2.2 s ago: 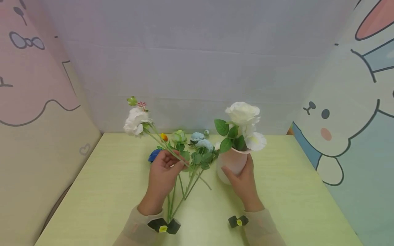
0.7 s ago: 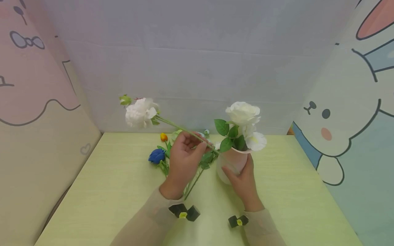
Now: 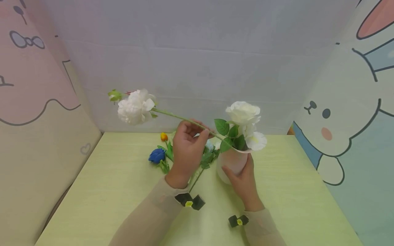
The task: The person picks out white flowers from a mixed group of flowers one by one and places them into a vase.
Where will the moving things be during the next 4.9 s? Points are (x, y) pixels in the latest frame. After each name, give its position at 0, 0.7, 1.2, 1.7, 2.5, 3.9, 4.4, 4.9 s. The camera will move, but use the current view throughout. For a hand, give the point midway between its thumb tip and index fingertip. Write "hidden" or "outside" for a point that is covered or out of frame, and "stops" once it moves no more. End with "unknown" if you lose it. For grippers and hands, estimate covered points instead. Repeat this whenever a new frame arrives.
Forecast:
white peony spray with two blooms and a bud: (145, 108) (145, 105) (155, 111) (169, 112) (181, 124) (198, 137) hidden hidden
left hand: (204, 128) (207, 124) (216, 129) (223, 135) (229, 136) (222, 142) unknown

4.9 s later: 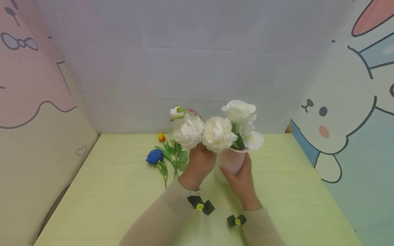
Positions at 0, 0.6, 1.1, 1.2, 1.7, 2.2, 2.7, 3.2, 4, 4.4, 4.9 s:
white peony spray with two blooms and a bud: hidden (233, 139) (237, 136) (235, 136) (243, 131) (249, 135) (258, 143) (273, 133) stops

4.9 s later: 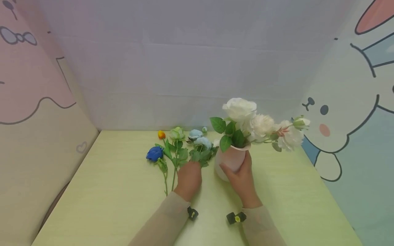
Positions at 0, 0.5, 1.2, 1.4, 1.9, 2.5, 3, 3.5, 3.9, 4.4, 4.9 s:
small white rose with dark leaves: (211, 151) (211, 151) (210, 151) (212, 149) (206, 142) (173, 146) (169, 148) (160, 144) (156, 136) (155, 130) (159, 129)
left hand: (196, 171) (199, 173) (197, 173) (198, 173) (198, 166) (191, 166) (192, 168) (190, 160) (192, 146) (194, 139) (199, 138)

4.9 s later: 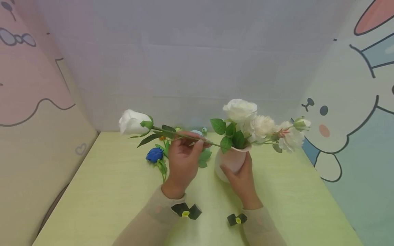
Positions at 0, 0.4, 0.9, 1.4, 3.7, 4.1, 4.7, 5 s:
small white rose with dark leaves: (159, 131) (164, 129) (178, 133) (194, 121) hidden hidden (211, 141) (216, 146)
left hand: (200, 140) (205, 139) (215, 141) (225, 134) unknown

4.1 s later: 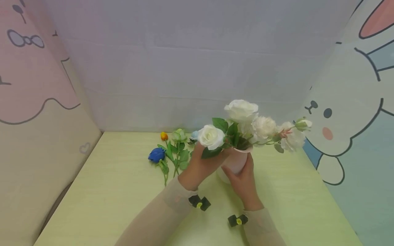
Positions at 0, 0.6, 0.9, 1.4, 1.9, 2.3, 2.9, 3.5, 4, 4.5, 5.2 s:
small white rose with dark leaves: hidden (213, 141) (218, 146) (230, 155) (236, 146) (235, 135) (239, 130) (243, 125) (242, 132) (240, 136) (244, 137)

